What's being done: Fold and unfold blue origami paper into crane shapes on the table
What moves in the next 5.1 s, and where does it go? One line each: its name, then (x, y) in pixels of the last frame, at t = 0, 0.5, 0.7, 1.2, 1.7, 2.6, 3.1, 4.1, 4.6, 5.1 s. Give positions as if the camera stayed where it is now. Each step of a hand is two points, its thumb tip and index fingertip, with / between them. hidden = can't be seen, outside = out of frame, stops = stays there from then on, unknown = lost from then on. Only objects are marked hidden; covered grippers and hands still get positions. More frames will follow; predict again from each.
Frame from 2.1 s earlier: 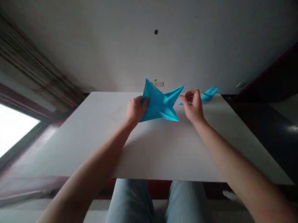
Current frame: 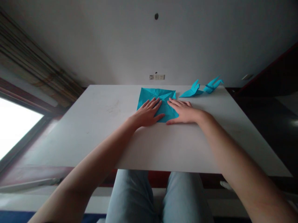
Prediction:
creased blue paper sheet: (157, 103) (158, 104) (158, 104) (158, 103) (160, 105) (158, 104) (163, 119) (157, 119) (152, 116) (157, 102)
left hand: (163, 115)/(161, 101) (164, 101)/(157, 90) (156, 98)/(145, 89) (166, 107)/(161, 96) (158, 95)/(145, 88) (147, 95)/(143, 92) (149, 97)/(147, 98) (140, 89)/(138, 97) (136, 86)/(132, 96) unknown
right hand: (165, 122)/(164, 101) (163, 115)/(166, 100) (164, 112)/(164, 99) (164, 112)/(163, 100) (166, 115)/(165, 99) (169, 117)/(171, 91) (171, 98)/(178, 90) (168, 100)/(175, 101) (166, 98)/(175, 100) (174, 89)/(181, 93)

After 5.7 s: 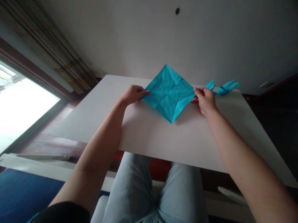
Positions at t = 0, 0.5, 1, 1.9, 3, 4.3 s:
creased blue paper sheet: (169, 93) (159, 90) (146, 90) (117, 88) stops
blue origami crane: (210, 87) (210, 87) (210, 87) (203, 93) (177, 95) (176, 96)
left hand: (151, 92)/(141, 97) (138, 85)/(135, 89) unknown
right hand: (190, 86)/(196, 91) (187, 89)/(194, 92) (184, 93)/(190, 95) (204, 90)/(206, 90) (181, 94)/(182, 91) (176, 94)/(181, 95)

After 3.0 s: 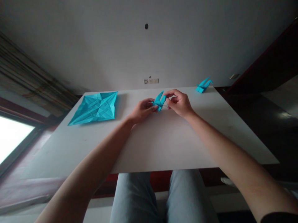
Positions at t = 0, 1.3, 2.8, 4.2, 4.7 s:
left hand: (161, 109)/(156, 104) (159, 109)/(157, 105) (161, 101)/(154, 106) (163, 107)/(154, 104) (159, 102)/(152, 105)
right hand: (162, 100)/(164, 96) (157, 101)/(164, 101) (154, 105)/(161, 100) (154, 112)/(161, 106) (154, 104)/(161, 104)

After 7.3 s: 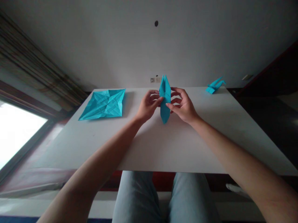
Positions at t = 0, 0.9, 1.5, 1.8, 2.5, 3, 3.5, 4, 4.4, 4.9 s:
blue origami crane: (165, 99) (166, 98) (169, 101) (170, 102) (167, 105) (168, 106) (166, 103) (167, 99) (169, 98) (170, 100)
left hand: (166, 97)/(156, 95) (169, 101)/(159, 96) (171, 103)/(160, 102) (173, 104)/(164, 101) (168, 102)/(164, 104) (170, 106)/(163, 107) (166, 98)/(161, 100) (164, 92)/(160, 94) (170, 98)/(163, 101) (172, 101)/(162, 103)
right hand: (163, 106)/(167, 88) (163, 105)/(169, 87) (164, 105)/(168, 85) (164, 103)/(167, 84) (164, 108)/(166, 89) (164, 108)/(168, 94) (162, 110)/(166, 108) (162, 106)/(167, 107) (164, 103)/(173, 97) (167, 98)/(172, 103)

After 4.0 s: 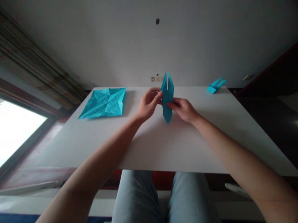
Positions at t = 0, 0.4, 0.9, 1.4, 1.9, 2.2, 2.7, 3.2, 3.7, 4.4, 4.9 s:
blue origami crane: (168, 98) (170, 97) (171, 99) (169, 97) (170, 96) (169, 98) (169, 99) (168, 103) (170, 104) (172, 103) (164, 96)
left hand: (165, 91)/(161, 94) (171, 98)/(164, 101) (173, 100)/(163, 102) (171, 97)/(160, 102) (172, 98)/(161, 102) (173, 100)/(160, 91) (172, 99)/(164, 98) (173, 103)/(163, 90) (172, 96)/(161, 100) (174, 100)/(164, 94) (168, 93)/(159, 86)
right hand: (163, 105)/(168, 106) (165, 102)/(174, 96) (168, 97)/(173, 103) (165, 98)/(170, 94) (166, 99)/(174, 97) (168, 98)/(176, 92) (167, 97)/(173, 96) (167, 100)/(172, 96) (167, 98)/(174, 101) (173, 91)/(175, 98) (165, 102)/(172, 94)

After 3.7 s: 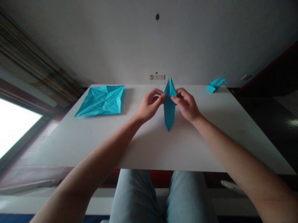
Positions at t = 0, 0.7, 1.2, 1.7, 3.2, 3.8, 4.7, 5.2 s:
blue origami crane: (169, 103) (172, 102) (164, 94) (166, 93) (167, 93) (166, 97) (170, 96) (170, 99)
left hand: (172, 94)/(160, 98) (174, 98)/(163, 93) (167, 91)/(158, 84) (169, 92)/(157, 86) (167, 98)/(167, 97) (169, 102)/(161, 97) (173, 102)/(157, 102) (176, 107)/(157, 104)
right hand: (167, 97)/(174, 100) (173, 89)/(175, 97) (165, 100)/(171, 92) (164, 99)/(171, 98) (169, 103)/(169, 95) (167, 97)/(171, 92) (166, 103)/(177, 100) (166, 109)/(173, 99)

